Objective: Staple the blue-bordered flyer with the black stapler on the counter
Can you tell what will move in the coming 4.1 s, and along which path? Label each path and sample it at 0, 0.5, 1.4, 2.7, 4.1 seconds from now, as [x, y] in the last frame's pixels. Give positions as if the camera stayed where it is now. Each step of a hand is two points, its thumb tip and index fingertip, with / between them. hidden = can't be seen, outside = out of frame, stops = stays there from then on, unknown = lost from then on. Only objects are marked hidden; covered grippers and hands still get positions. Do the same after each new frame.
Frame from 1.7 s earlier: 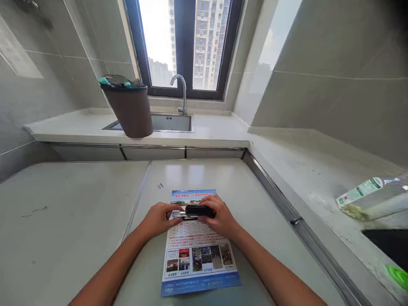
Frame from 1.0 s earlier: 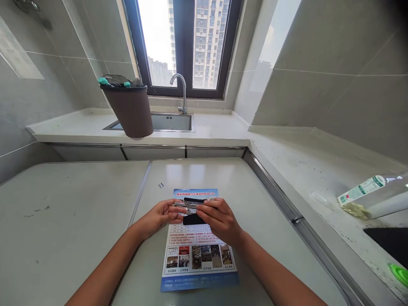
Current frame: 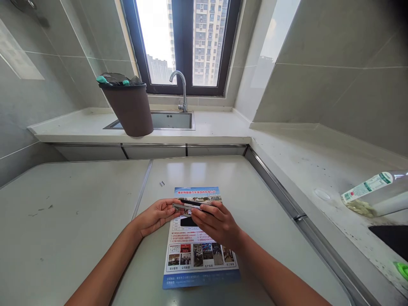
black stapler: [195, 212] [207, 198] [201, 210] stops
silver staple strips: [179, 207] [183, 201] [183, 201] [184, 219] hidden
left hand: [177, 210]/[183, 202] [175, 204]/[178, 199] [179, 205]/[182, 202] [180, 221]/[177, 217] [168, 196]/[167, 184]
right hand: [199, 219]/[190, 221] [220, 203]/[209, 197] [205, 214]/[202, 208] [192, 232]/[182, 226] [228, 189]/[226, 182]

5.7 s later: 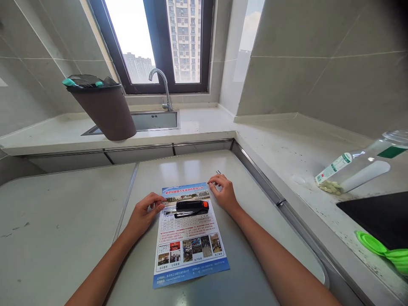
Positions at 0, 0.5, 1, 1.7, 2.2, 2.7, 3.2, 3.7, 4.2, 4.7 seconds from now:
black stapler: [191, 207] [191, 207] [191, 207] [191, 207] [189, 209] [187, 215] [186, 205] [207, 183] [207, 185] [203, 195]
blue-bordered flyer: [189, 231] [189, 231] [189, 231] [189, 231] [189, 231] [189, 231] [189, 231] [186, 235] [170, 234] [170, 233]
silver staple strips: [164, 202] [170, 210] [172, 211] hidden hidden hidden hidden hidden hidden hidden
left hand: [164, 204]/[166, 202] [169, 211]/[169, 208] [172, 213]/[172, 210] [163, 216]/[169, 215] [164, 215]/[169, 216] [172, 216]/[170, 212] [167, 205]/[168, 198] [159, 204]/[166, 200] [149, 197]/[157, 195] [148, 197]/[155, 193]
right hand: [211, 183]/[207, 186] [210, 185]/[207, 188] [209, 186]/[206, 189] [206, 187]/[204, 189] [189, 214]/[185, 203] [185, 218]/[180, 210] [189, 207]/[184, 199] [210, 185]/[207, 178] [210, 186]/[205, 179] [204, 195]/[198, 191]

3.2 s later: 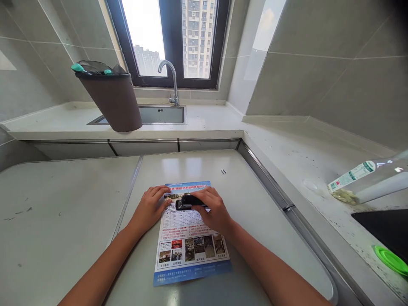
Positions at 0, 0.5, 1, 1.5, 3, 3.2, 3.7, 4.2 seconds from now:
black stapler: [191, 202] [214, 181] [212, 183] [208, 193] [200, 195] stops
blue-bordered flyer: [191, 229] [189, 233] [174, 230] stops
left hand: [171, 200]/[173, 193] [163, 198]/[170, 195] [154, 191]/[161, 190] [152, 190]/[160, 187] [156, 191]/[163, 189] stops
right hand: [194, 204]/[190, 196] [217, 183]/[214, 176] [216, 184]/[211, 177] [209, 193]/[204, 189] [205, 197]/[192, 191] [205, 197]/[192, 192] [209, 199]/[190, 193] [208, 200]/[190, 192]

